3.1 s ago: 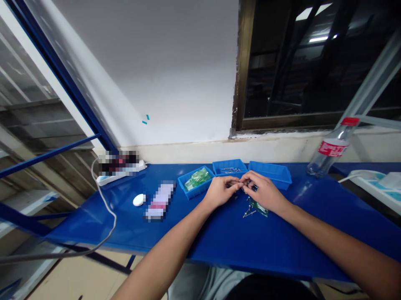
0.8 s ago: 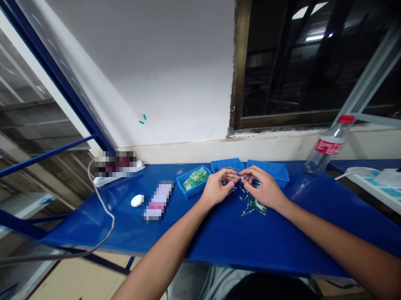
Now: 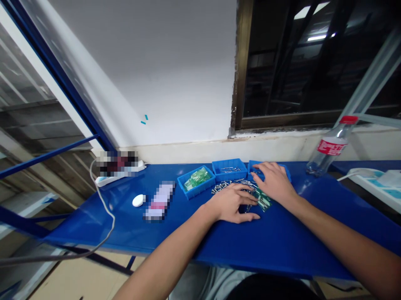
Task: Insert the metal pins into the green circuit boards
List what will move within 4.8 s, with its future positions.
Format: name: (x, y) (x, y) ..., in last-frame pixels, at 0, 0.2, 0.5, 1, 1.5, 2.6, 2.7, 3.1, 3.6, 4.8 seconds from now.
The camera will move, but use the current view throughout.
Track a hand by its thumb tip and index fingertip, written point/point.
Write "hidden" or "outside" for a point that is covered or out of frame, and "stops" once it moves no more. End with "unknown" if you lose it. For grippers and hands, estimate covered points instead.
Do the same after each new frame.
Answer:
bunch of green circuit boards: (262, 200) (260, 192) (251, 183) (237, 177) (237, 177) (239, 177) stops
left hand: (258, 221)/(263, 211) (258, 212)/(264, 198) (248, 191)/(250, 180) (238, 180)/(237, 175) (240, 180)/(231, 173) (240, 182)/(243, 176) (239, 181)/(242, 176) (241, 181)/(241, 170) (244, 183)/(242, 170) (238, 178)/(232, 166)
right hand: (254, 173)/(253, 168) (254, 173)/(253, 168) (257, 169)/(251, 167) (242, 182)/(242, 175) (243, 181)/(244, 177) (248, 172)/(244, 169) (248, 172)/(244, 170) (243, 179)/(241, 176) (246, 175)/(245, 173) (244, 178)/(245, 173)

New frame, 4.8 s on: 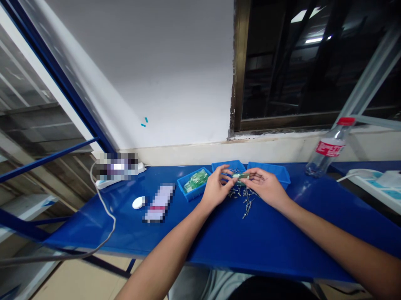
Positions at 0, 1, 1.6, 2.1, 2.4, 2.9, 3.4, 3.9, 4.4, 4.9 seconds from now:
bunch of green circuit boards: (239, 177) hidden (187, 168) hidden hidden hidden hidden hidden hidden hidden
left hand: (238, 179)/(232, 168) (220, 175)/(224, 165) (189, 168)/(190, 163) (189, 176)/(190, 172) (200, 179)/(196, 182) (212, 173)/(212, 173) (236, 185)/(238, 186) (241, 184)/(244, 181) (241, 184)/(243, 181) (243, 185)/(242, 174)
right hand: (243, 180)/(245, 175) (244, 182)/(241, 177) (244, 182)/(240, 177) (244, 183)/(240, 178) (243, 184)/(239, 178) (236, 203)/(228, 198) (239, 193)/(234, 195) (244, 184)/(239, 183) stops

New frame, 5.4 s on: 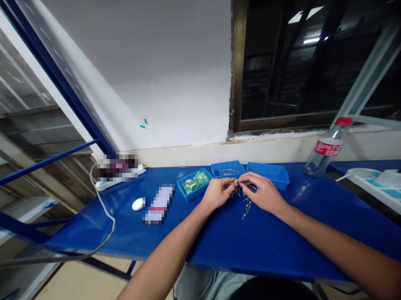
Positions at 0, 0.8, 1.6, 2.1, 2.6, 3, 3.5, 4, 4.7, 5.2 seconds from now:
small metal pin: (236, 182) (238, 185) (238, 185) (238, 184) (238, 183) (246, 179) hidden hidden hidden hidden
left hand: (238, 186)/(241, 183) (239, 185)/(239, 192) (236, 189)/(240, 187) (239, 186)/(240, 186) (237, 188)/(238, 178) (245, 194)/(244, 184) (242, 200)/(246, 197) (238, 197)/(241, 195) (235, 186)/(237, 182) (239, 185)/(236, 180)
right hand: (242, 185)/(238, 184) (243, 186)/(239, 185) (241, 187)/(238, 184) (242, 185)/(239, 185) (242, 185)/(239, 181) (250, 178)/(244, 175) (256, 173)/(255, 174) (253, 174)/(251, 174) (245, 183)/(241, 182) (243, 188)/(241, 185)

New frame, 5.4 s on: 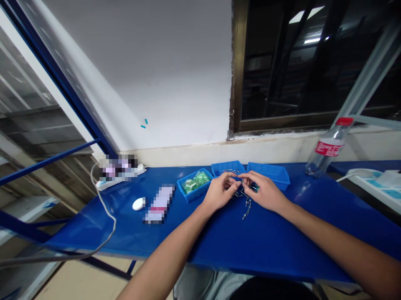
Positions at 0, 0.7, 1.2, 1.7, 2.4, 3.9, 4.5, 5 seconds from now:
left hand: (241, 185)/(239, 179) (237, 188)/(236, 172) (238, 189)/(240, 173) (236, 182)/(234, 166) (222, 177)/(225, 162) (235, 187)/(238, 181) (241, 186)/(241, 182) (237, 189)/(238, 183)
right hand: (245, 185)/(239, 180) (242, 185)/(238, 183) (244, 182)/(243, 185) (241, 184)/(238, 186) (231, 199)/(226, 200) (241, 186)/(237, 185) stops

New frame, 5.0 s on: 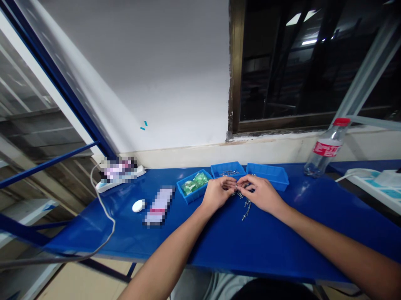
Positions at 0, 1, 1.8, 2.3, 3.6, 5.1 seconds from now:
small metal pin: (236, 185) hidden (244, 179) hidden hidden hidden
left hand: (236, 190)/(237, 184) (240, 187)/(241, 185) (245, 195)/(244, 181) (239, 200)/(245, 197) (238, 182)/(238, 179) (238, 187)/(238, 171)
right hand: (239, 187)/(237, 185) (242, 186)/(238, 187) (248, 179)/(243, 178) (254, 175)/(253, 175) (243, 186)/(240, 180) (243, 182)/(245, 189)

